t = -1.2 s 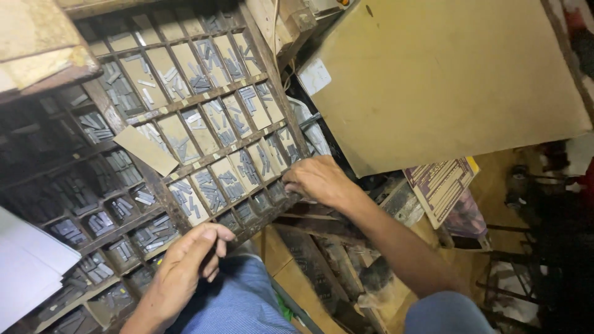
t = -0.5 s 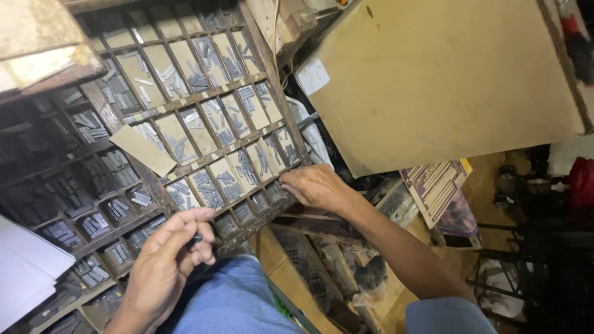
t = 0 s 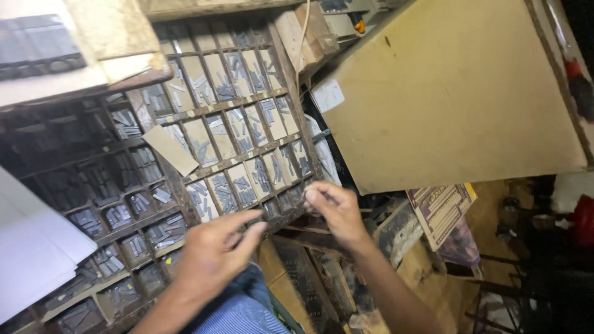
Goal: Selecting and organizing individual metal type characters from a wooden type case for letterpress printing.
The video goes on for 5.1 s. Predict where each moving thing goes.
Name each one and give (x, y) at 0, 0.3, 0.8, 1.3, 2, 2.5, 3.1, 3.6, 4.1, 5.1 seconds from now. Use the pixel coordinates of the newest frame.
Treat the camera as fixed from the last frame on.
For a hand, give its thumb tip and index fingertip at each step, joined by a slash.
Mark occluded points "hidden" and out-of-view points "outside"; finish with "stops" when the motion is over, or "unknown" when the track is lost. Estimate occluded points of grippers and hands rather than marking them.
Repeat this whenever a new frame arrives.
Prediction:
small bunch of metal type: (254, 223) (280, 211) (274, 213) (275, 215) (274, 217) hidden hidden hidden hidden (266, 228)
small gray metal type piece: (305, 194) (285, 207) (278, 210) (278, 214) (277, 215) hidden hidden hidden hidden hidden
left hand: (260, 230)/(264, 215) (281, 220)/(283, 208) (268, 221)/(273, 211) (269, 227)/(274, 210) (270, 227)/(274, 210) (238, 228)/(245, 230) (221, 225)/(236, 229) (222, 225)/(236, 229) (255, 224)/(265, 215) (267, 235)/(269, 219)
right hand: (308, 197)/(302, 195) (292, 212)/(284, 206) (282, 218)/(276, 212) (277, 214)/(270, 215) (280, 212)/(272, 213) (283, 237)/(276, 235) (285, 205)/(288, 203) (284, 206)/(282, 200) (301, 208)/(299, 197) (299, 201)/(296, 208)

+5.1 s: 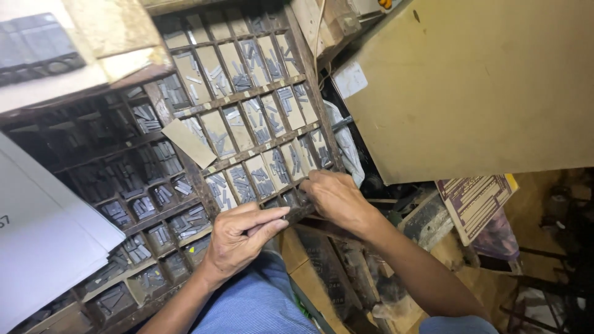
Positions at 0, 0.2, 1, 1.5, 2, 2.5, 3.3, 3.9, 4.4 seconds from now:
small bunch of metal type: (281, 218) (280, 217) hidden hidden hidden hidden (313, 207) stops
left hand: (282, 225)/(284, 209) (281, 225)/(283, 209) (238, 190)/(249, 198) (246, 191)/(259, 187) (248, 194)/(258, 183) (225, 203)/(240, 199) (310, 218)/(313, 204) stops
right hand: (317, 189)/(314, 197) (319, 190)/(315, 199) (303, 189)/(309, 197) (297, 194)/(295, 189) (302, 190)/(300, 190) (308, 188)/(304, 193) (321, 211)/(318, 204) (318, 214)/(319, 208) (316, 217)/(315, 211)

